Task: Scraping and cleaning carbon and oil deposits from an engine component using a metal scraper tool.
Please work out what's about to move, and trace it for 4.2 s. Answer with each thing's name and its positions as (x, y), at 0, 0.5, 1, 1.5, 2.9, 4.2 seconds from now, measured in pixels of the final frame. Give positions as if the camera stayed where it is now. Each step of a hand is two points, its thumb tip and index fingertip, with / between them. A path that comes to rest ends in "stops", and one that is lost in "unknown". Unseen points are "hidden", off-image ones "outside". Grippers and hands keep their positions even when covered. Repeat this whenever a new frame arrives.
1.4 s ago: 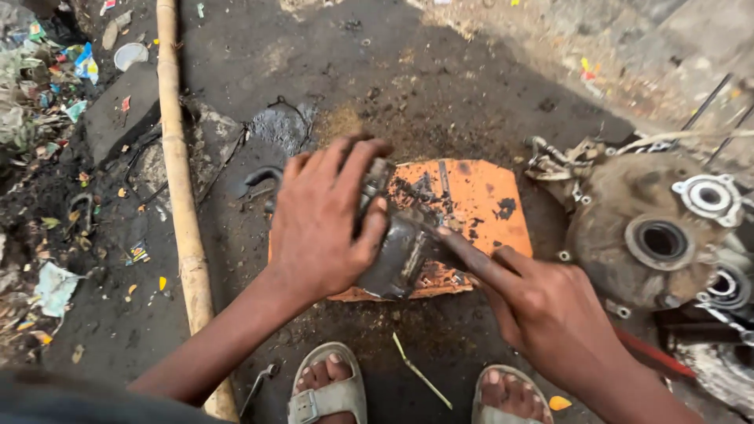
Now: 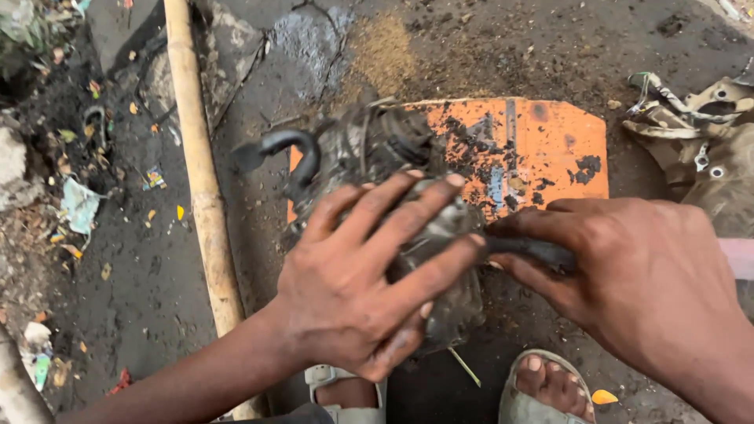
greasy engine component with black hose: (383, 218) (367, 206) (371, 213) (377, 204) (400, 221) (430, 240)
long metal scraper with red end: (554, 253) (530, 272) (564, 282) (554, 285) (572, 339) (543, 327)
left hand: (425, 305)/(467, 233) (446, 306)/(497, 245) (445, 317)/(502, 245) (441, 315)/(504, 245) (438, 299)/(502, 232) (452, 268)/(505, 176)
right hand: (504, 264)/(516, 227) (499, 290)/(523, 263) (514, 301)/(526, 269) (514, 283)/(524, 264) (521, 342)/(532, 295) (505, 332)/(510, 309)

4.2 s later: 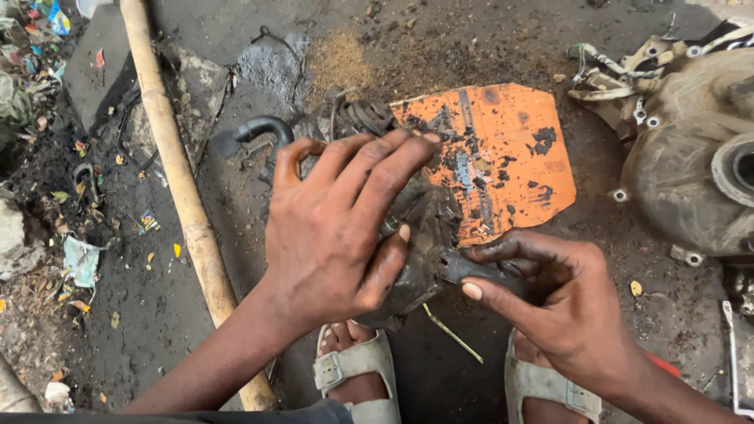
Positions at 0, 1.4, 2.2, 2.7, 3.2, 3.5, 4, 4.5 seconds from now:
greasy engine component with black hose: (371, 212) (371, 199) (372, 196) (386, 193) (376, 197) (372, 198) (400, 202) (430, 199)
long metal scraper with red end: (512, 280) (539, 268) (538, 262) (543, 273) (550, 277) (551, 278) (565, 302) (630, 291)
left hand: (402, 236)/(420, 139) (405, 221)/(416, 134) (411, 218)/(419, 128) (419, 213)/(420, 136) (426, 214)/(436, 131) (429, 213)/(441, 122) (431, 214)/(433, 146) (431, 207)/(418, 135)
right hand: (477, 292)/(481, 270) (489, 279)/(494, 263) (477, 270)/(480, 258) (491, 284)/(492, 263) (501, 289)/(499, 273) (501, 287)/(509, 262) (506, 307)/(510, 284) (514, 284)/(523, 262)

